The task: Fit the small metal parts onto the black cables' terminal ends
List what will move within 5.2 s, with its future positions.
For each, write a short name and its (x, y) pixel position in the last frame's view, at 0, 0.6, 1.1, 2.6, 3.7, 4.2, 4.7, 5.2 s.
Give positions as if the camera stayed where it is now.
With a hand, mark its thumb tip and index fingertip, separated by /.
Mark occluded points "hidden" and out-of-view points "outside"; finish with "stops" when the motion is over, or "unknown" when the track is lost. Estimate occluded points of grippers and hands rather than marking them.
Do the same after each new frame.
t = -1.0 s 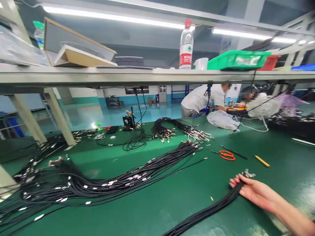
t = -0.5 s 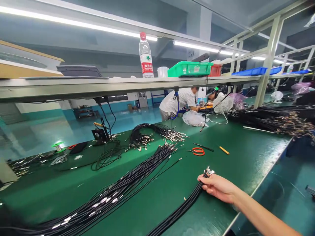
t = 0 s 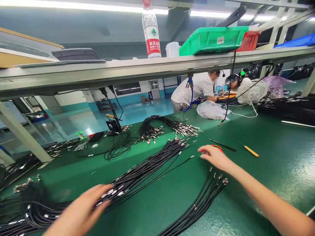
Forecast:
long black cable with metal terminal: (133, 195) (152, 182) (153, 182) (151, 182) (153, 181) stops
left hand: (133, 191)/(134, 183) (193, 156)/(194, 156) (193, 155)/(195, 160) (194, 155)/(194, 157) (193, 154)/(194, 158) (193, 155)/(193, 157) (195, 155)/(194, 156) (194, 155)/(195, 155)
right hand: (206, 157)/(202, 153) (194, 150)/(196, 154) (193, 150)/(199, 157) (193, 150)/(198, 158) (194, 150)/(200, 156) stops

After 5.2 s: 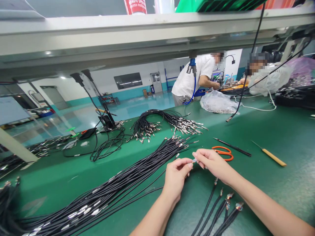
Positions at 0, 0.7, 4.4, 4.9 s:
long black cable with metal terminal: (138, 197) outside stops
left hand: (194, 164)/(195, 162) (197, 184)/(195, 183) unknown
right hand: (194, 153)/(200, 164) (195, 164)/(193, 167) (168, 81)/(174, 89) unknown

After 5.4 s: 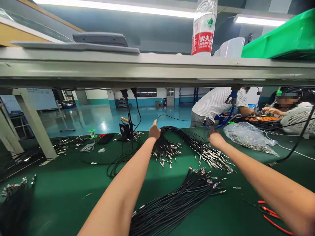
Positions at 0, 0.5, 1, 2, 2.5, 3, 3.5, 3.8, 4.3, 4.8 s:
long black cable with metal terminal: hidden hidden (161, 231) outside outside outside outside outside outside outside
left hand: (166, 125)/(163, 122) (190, 183)/(187, 189) (201, 215)/(198, 190) outside/(213, 223) outside/(172, 225) (187, 233)/(193, 218) outside outside/(230, 234) outside outside

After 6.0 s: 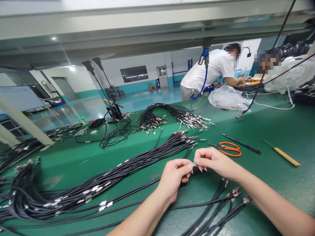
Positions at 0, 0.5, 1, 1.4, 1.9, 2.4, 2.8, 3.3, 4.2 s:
long black cable with metal terminal: (130, 192) (129, 193) (128, 194) (129, 193) (122, 227) (170, 213) stops
long black cable with metal terminal: (130, 204) (130, 204) (130, 204) (130, 204) (130, 204) (132, 192) (133, 195) (133, 196) (127, 200)
left hand: (194, 166)/(194, 170) (195, 166)/(195, 170) (196, 167)/(196, 168) (197, 169)/(197, 168) (215, 207)/(213, 207) (183, 168)/(185, 169) (183, 167)/(186, 166) (181, 165)/(186, 165) (197, 162)/(200, 168)
right hand: (195, 161)/(201, 167) (195, 160)/(200, 166) (195, 161)/(201, 166) (199, 159)/(204, 163) (205, 149)/(207, 154) (205, 151)/(200, 151) (203, 154)/(196, 150) (203, 149)/(203, 154) (201, 159)/(198, 161)

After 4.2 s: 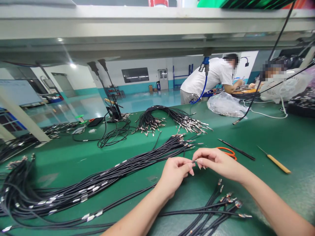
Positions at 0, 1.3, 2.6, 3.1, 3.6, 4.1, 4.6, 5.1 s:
left hand: (194, 165)/(197, 171) (201, 165)/(200, 165) (199, 166)/(200, 166) (200, 167)/(200, 167) (198, 164)/(197, 163) stops
right hand: (198, 162)/(195, 164) (197, 155)/(205, 166) (197, 157)/(204, 168) (198, 158)/(203, 168) (196, 156)/(205, 166) stops

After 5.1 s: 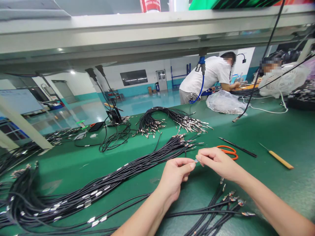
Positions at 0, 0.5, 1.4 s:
long black cable with metal terminal: (127, 203) (137, 223) (166, 215)
long black cable with metal terminal: (127, 199) (127, 199) (129, 208)
left hand: (197, 165)/(197, 164) (224, 219)/(226, 217) (186, 171)/(188, 173)
right hand: (198, 156)/(208, 166) (202, 152)/(200, 151) (200, 149)/(206, 158)

